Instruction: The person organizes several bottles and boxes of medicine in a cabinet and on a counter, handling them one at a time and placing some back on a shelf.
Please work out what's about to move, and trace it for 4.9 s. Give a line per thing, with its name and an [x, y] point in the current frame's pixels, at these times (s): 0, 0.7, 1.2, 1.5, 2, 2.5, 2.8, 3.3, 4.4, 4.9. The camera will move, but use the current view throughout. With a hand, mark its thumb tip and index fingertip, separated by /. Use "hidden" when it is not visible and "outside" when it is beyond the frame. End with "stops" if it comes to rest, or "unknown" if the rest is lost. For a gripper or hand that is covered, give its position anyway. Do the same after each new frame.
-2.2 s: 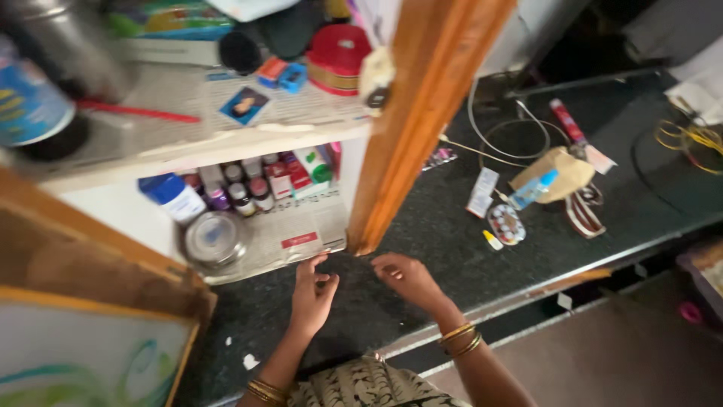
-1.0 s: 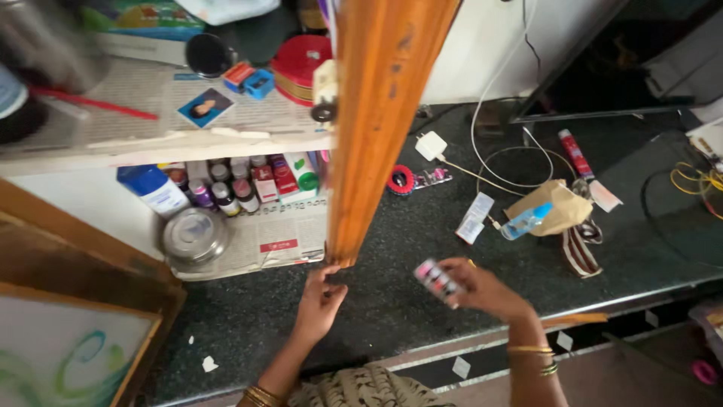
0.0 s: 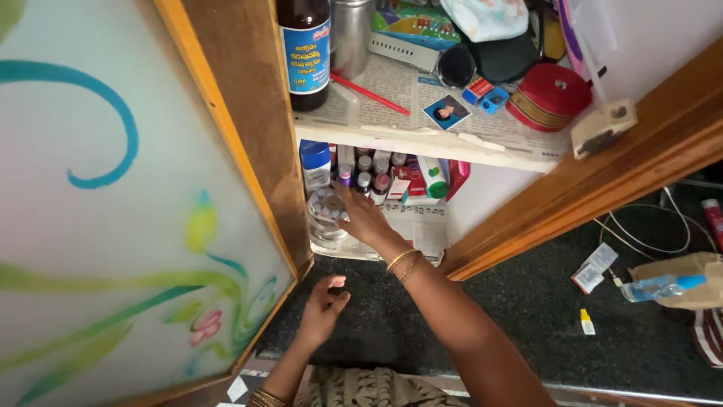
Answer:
small white printed packet: [594, 268] [594, 268] [594, 268] [594, 268] [606, 270] [580, 260] [575, 265] [586, 287] [390, 289] [400, 292]
pink and black shiny packet: [559, 221] [559, 221] [559, 221] [559, 221] [559, 221] [559, 221] [559, 221] [559, 221] [559, 221] [542, 226]
left hand: [346, 296]/[339, 279] [376, 296]/[371, 277] [425, 303]/[422, 286] [436, 308]/[431, 290] [442, 312]/[437, 294] [443, 314]/[438, 295] [441, 314]/[436, 295] [433, 313]/[429, 294] [386, 282]/[396, 277] [396, 285]/[406, 278]
right hand: [336, 222]/[336, 181] [391, 269]/[398, 231] [504, 307]/[502, 295] [518, 281]/[514, 260] [580, 280]/[617, 276] [566, 285]/[599, 262] [565, 291]/[587, 274] [589, 288]/[582, 279] [506, 275]/[506, 272] [550, 231]/[551, 211]

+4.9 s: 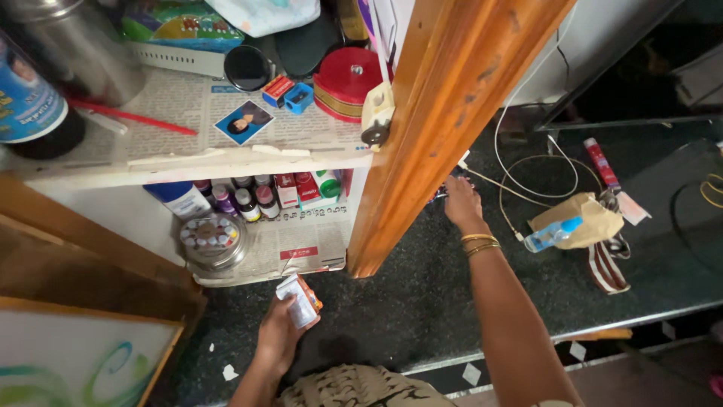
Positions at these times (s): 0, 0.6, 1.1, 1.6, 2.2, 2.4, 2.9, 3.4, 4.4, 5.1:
small white printed packet: [298, 302] [318, 300] [320, 301] [303, 311] [283, 341] [278, 310] [268, 298] [264, 286] hidden hidden
pink and black shiny packet: [441, 193] [466, 218] [475, 249] [447, 256] [281, 339] [285, 332] [297, 315] [287, 321] [301, 253] [346, 214]
blue and red coiled hair ties: hidden [460, 186] [478, 217] [433, 234] stops
left hand: [291, 297]/[303, 285] [309, 294]/[318, 286] [314, 293]/[325, 286] [301, 299]/[314, 295] [274, 295]/[305, 302] [277, 303]/[306, 304] [284, 302]/[300, 294] [280, 292]/[293, 284] [297, 250]/[293, 237] [347, 210]/[335, 202]
right hand: [448, 196]/[445, 177] [457, 219]/[474, 204] [474, 244]/[476, 238] [463, 261]/[455, 251] [290, 324]/[268, 322] [283, 313]/[272, 296] [289, 309]/[283, 286] [288, 299]/[289, 272] [332, 294]/[335, 272] [358, 295]/[355, 281]

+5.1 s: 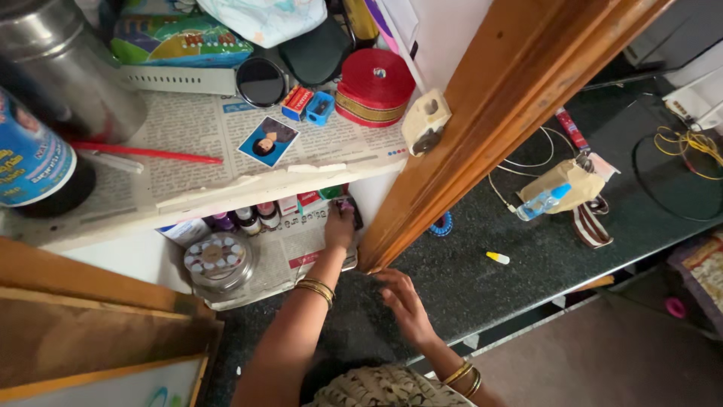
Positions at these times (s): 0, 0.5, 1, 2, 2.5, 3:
brown paper bag: [565, 187] [565, 187] [565, 187] [574, 181] [584, 163] [568, 251]
left hand: [350, 208]/[335, 201] [343, 212]/[332, 209] [339, 257]/[334, 237] [481, 278]/[485, 261] [469, 277]/[470, 262] [458, 336]/[428, 286]
right hand: [387, 292]/[380, 279] [390, 297]/[385, 283] [408, 307]/[407, 291] [573, 195]/[615, 155] [583, 166]/[599, 149] [585, 262]/[587, 222]

